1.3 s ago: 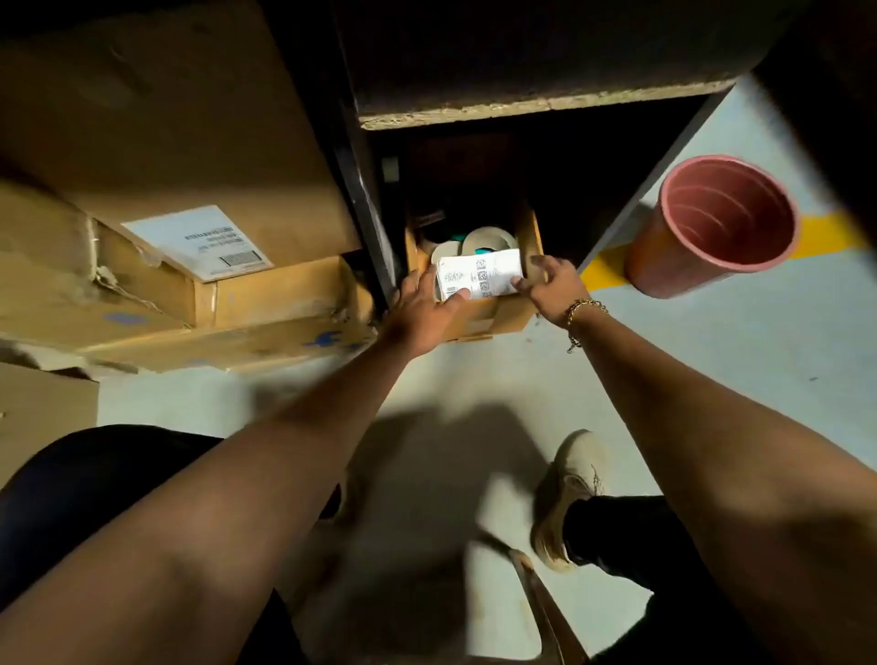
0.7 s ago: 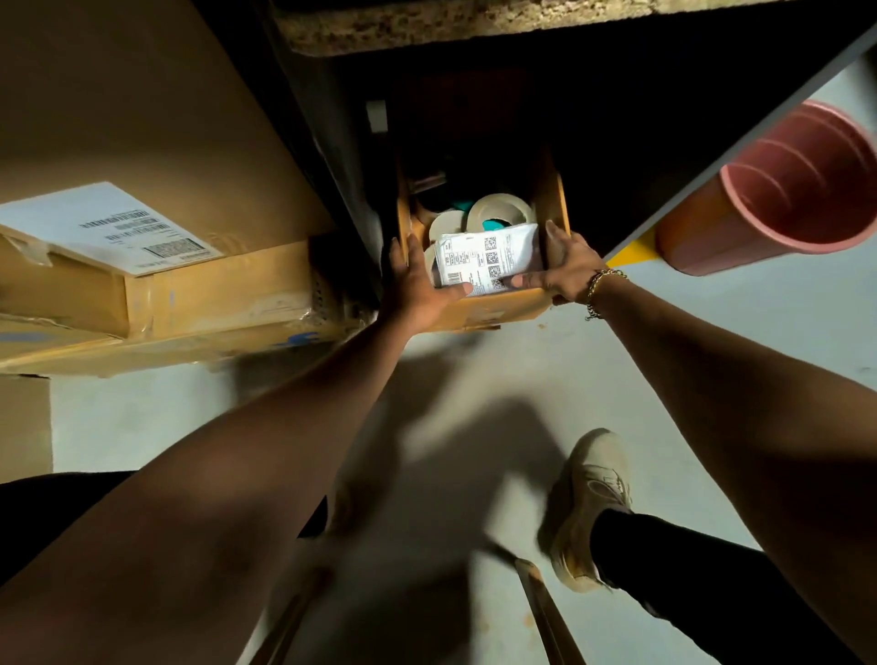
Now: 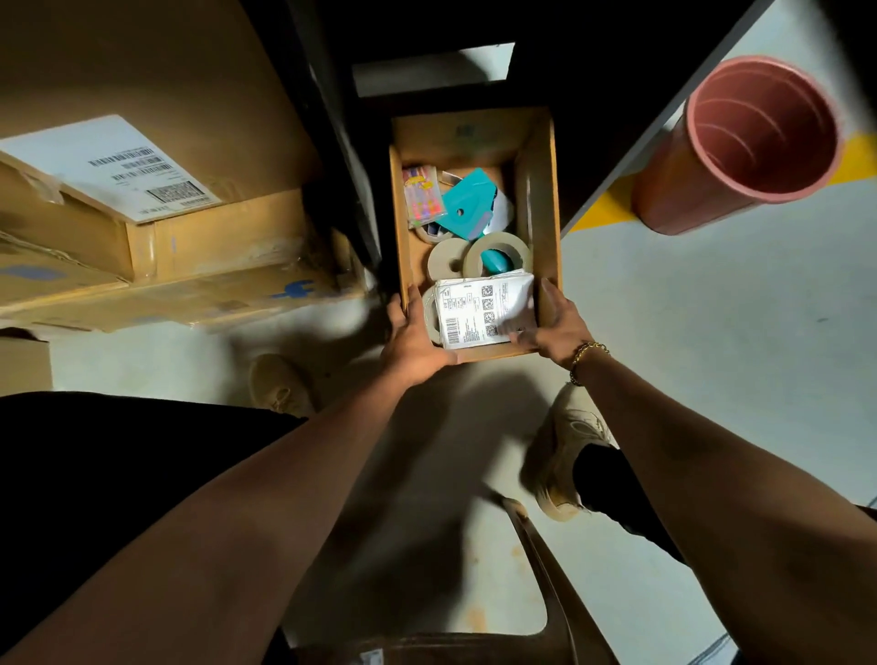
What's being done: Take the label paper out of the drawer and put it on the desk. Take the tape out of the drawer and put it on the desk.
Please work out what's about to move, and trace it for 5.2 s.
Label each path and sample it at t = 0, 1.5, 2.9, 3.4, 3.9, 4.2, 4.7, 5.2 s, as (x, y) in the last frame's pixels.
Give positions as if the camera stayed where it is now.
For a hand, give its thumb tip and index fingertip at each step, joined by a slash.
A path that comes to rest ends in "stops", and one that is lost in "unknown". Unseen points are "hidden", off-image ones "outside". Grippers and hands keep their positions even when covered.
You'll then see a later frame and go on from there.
open cardboard drawer box: (476, 233) (479, 257) stops
clear tape roll with white printed core: (430, 314) (430, 314) (430, 314) (430, 314) (430, 314) (430, 314) (430, 314) (464, 316)
clear tape roll with brown core: (496, 258) (496, 258) (496, 258) (496, 258) (496, 258) (496, 258) (496, 258) (490, 280)
left hand: (462, 358)/(410, 283) (451, 309)/(443, 250) unknown
right hand: (507, 340)/(539, 285) (491, 321)/(479, 312) unknown

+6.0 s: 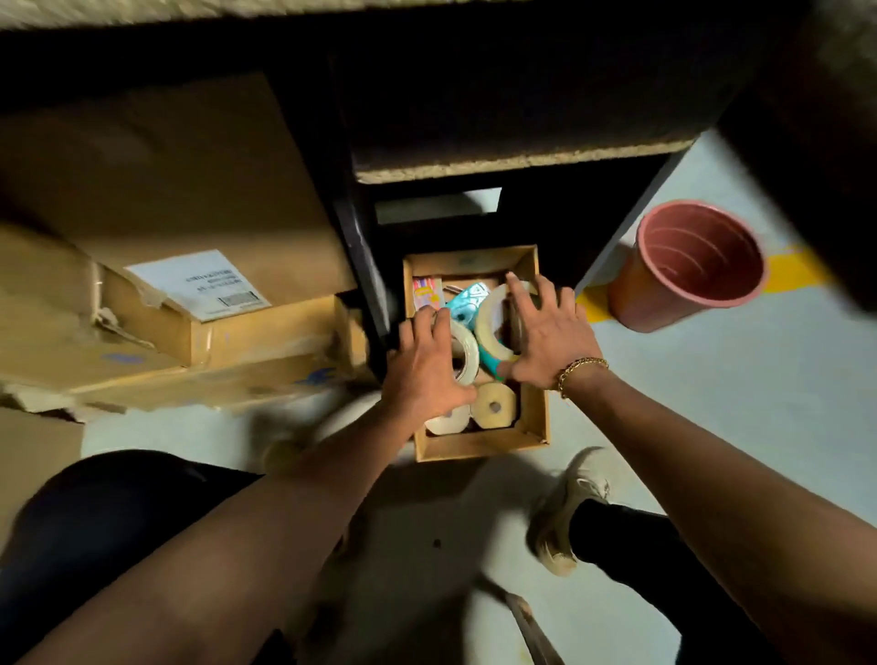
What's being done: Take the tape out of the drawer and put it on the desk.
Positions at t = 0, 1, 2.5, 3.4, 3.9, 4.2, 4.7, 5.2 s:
clear tape roll with white printed core: (454, 352) outside hidden hidden hidden hidden hidden outside
clear tape roll with brown core: (507, 321) outside hidden hidden hidden hidden hidden outside
white label roll with gray core: (447, 417) (447, 417) (447, 417) (447, 417) (465, 408) (461, 406) (477, 360) (425, 325)
white label roll with brown core: (452, 358) (452, 358) (452, 358) (465, 368) (504, 379) (504, 376) (529, 362) (572, 309)
left hand: (478, 397)/(445, 313) outside (441, 387)/(432, 335) (448, 390)/(435, 342) (480, 423)/(455, 373) (471, 427)/(459, 379) (482, 401)/(473, 329) (455, 389)/(427, 212)
right hand: (498, 373)/(514, 276) outside (478, 404)/(471, 360) (475, 402)/(456, 350) (502, 417)/(516, 349) (502, 410)/(518, 345) (516, 396)/(550, 324) (546, 383)/(614, 213)

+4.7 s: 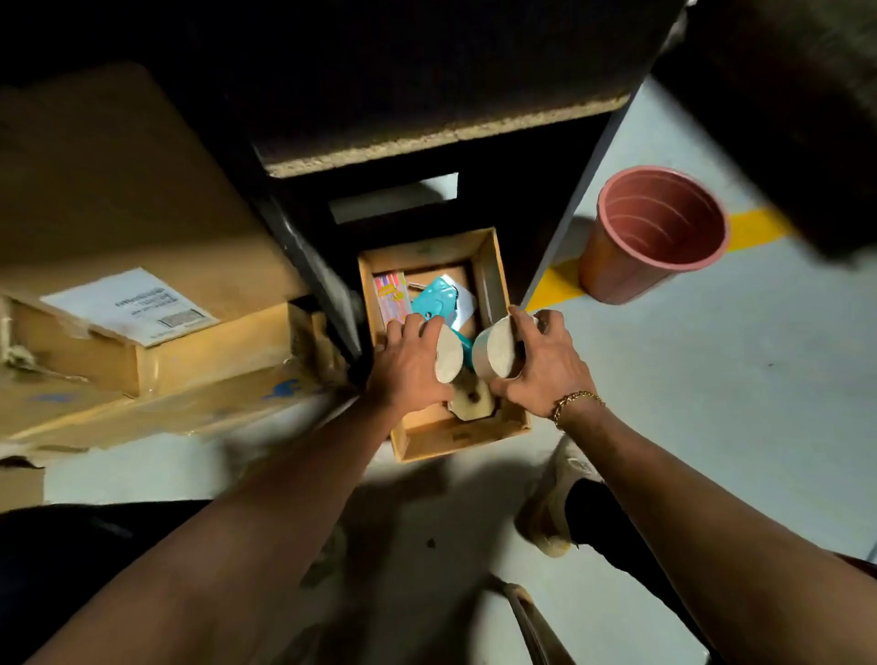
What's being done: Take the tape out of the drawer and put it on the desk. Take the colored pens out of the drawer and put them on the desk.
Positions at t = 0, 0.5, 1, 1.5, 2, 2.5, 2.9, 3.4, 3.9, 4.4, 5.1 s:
white label roll with gray core: (444, 354) (345, 315) hidden outside outside outside stops
white label roll with brown core: (496, 350) (507, 288) outside outside outside outside stops
pack of colored pens: (392, 296) (392, 296) (392, 296) (392, 296) (392, 296) (392, 296) (392, 296) (390, 294) (404, 306) (400, 310) outside
left hand: (453, 396)/(437, 322) (376, 394)/(326, 200) unknown
right hand: (484, 387)/(512, 309) (479, 374)/(534, 180) unknown

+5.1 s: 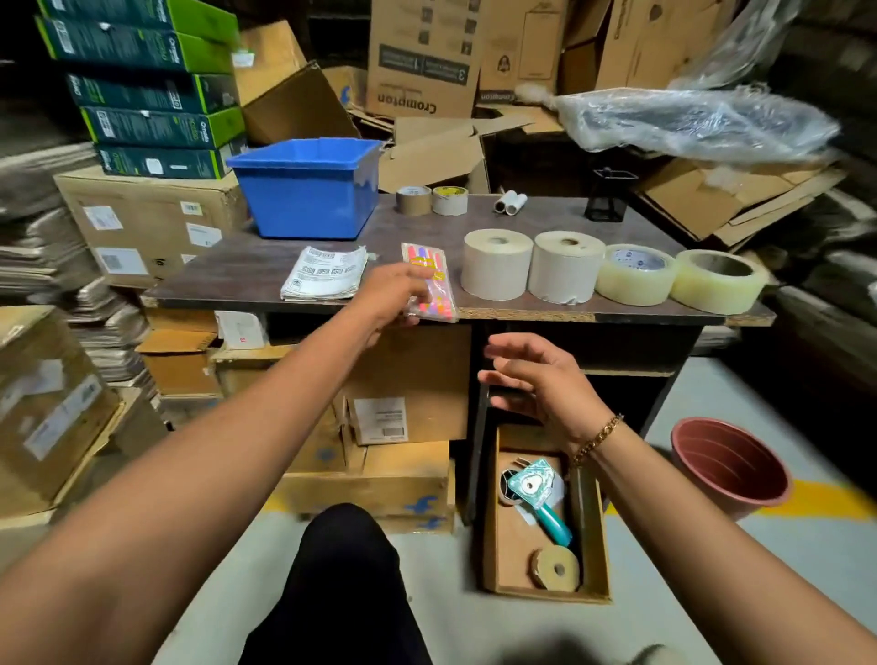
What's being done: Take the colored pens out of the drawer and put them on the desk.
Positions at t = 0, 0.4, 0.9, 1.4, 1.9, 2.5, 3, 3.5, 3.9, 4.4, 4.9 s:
open cardboard drawer box: (548, 514) (548, 514) (548, 514) (548, 514) (542, 503) (543, 484) (543, 457) (537, 453) (544, 420) hidden hidden
left hand: (427, 301)/(438, 276) (424, 290)/(439, 275) (496, 319)/(500, 306) (542, 484)/(541, 461) (534, 574)/(510, 541) (542, 554)/(502, 502) (534, 502)/(500, 456) (526, 474)/(498, 436) (537, 439)/(512, 421) (434, 298)/(437, 318) (310, 259)/(311, 258)
right hand: (496, 363)/(488, 343) (534, 376)/(523, 364) (564, 408)/(556, 400) (588, 499)/(584, 493) (578, 582)/(585, 571) (568, 554)/(588, 522) (564, 496)/(584, 477) (555, 473)/(577, 454) (570, 450)/(583, 441) (444, 277)/(439, 270) (348, 274)/(349, 272)

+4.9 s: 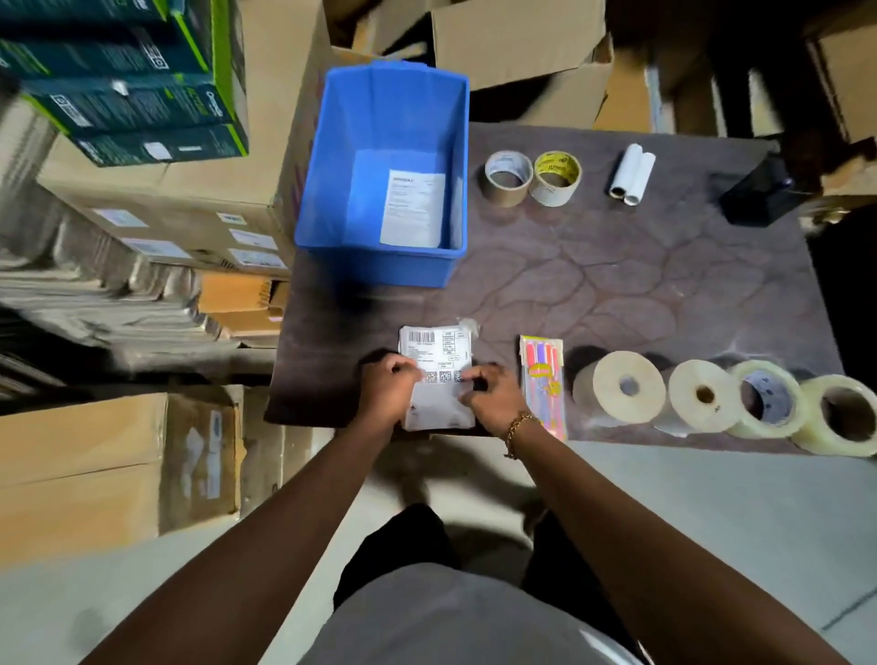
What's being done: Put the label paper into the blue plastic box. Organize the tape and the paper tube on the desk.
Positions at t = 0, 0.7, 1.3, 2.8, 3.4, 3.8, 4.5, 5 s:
stack of printed label papers: (437, 376) (462, 337) (458, 244) (407, 202) stops
thin brown tape roll with white core: (507, 178) (507, 178) (507, 178) (507, 178) (517, 170) (511, 185) (728, 299) (777, 330)
thin tape roll with yellow core: (555, 178) (555, 178) (555, 178) (555, 178) (555, 172) (554, 184) (797, 318) (831, 342)
left hand: (421, 377)/(420, 370) (418, 370)/(454, 359) (438, 281)/(465, 252) (414, 191)/(407, 179) (544, 171)/(527, 134) (530, 197)/(503, 147) (761, 325)/(730, 267) (810, 362)/(776, 299)
right hand: (463, 399)/(459, 381) (493, 371)/(475, 364) (497, 282)/(475, 271) (557, 267)/(548, 254) (555, 193)/(571, 153) (551, 202)/(568, 149) (788, 337)/(822, 294) (819, 358)/(858, 323)

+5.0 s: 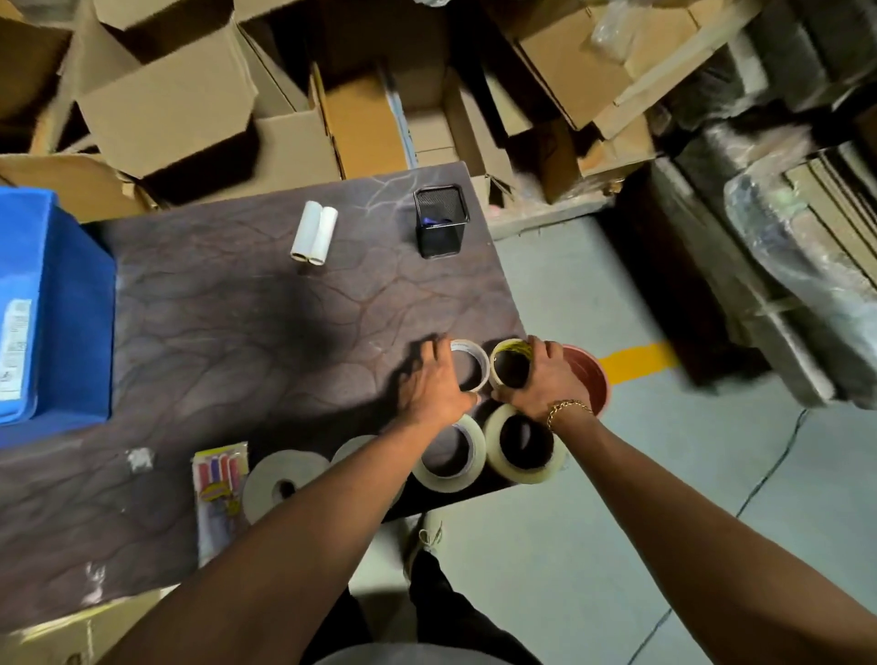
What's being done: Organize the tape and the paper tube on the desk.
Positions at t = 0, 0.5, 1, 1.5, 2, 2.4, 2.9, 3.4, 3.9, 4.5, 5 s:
clear tape roll with white printed core: (449, 451) (456, 447) (381, 374) (166, 280) (164, 267) (150, 273) stops
clear tape roll with brown core: (525, 441) (518, 438) (458, 358) (246, 263) (228, 260) stops
white label roll with brown core: (356, 454) (356, 454) (356, 454) (356, 454) (356, 454) (356, 454) (356, 454) (356, 454) (356, 454) (356, 454) (361, 474)
white paper tube: (306, 230) (306, 230) (306, 230) (306, 230) (306, 230) (304, 214) (316, 256) (400, 333) (488, 442) (487, 437) (483, 447)
white paper tube: (323, 234) (323, 234) (323, 234) (323, 234) (323, 234) (322, 218) (336, 257) (429, 324) (513, 438) (509, 438) (505, 448)
left hand: (483, 399)/(447, 339) (486, 505)/(449, 402) (397, 425)/(364, 329) (187, 303)/(128, 240) (187, 290)/(142, 224) (304, 239)/(305, 227) (311, 285)/(328, 267) (412, 373)/(417, 337) (516, 486)/(510, 450) (491, 472)/(482, 424) (327, 518)/(267, 453)
right hand: (489, 393)/(530, 340) (493, 495)/(532, 403) (441, 416)/(470, 313) (226, 299)/(237, 218) (198, 279)/(226, 217) (298, 253)/(318, 235) (324, 292)/(325, 277) (436, 371)/(421, 341) (515, 480)/(499, 459) (512, 465)/(504, 426) (362, 538)/(359, 429)

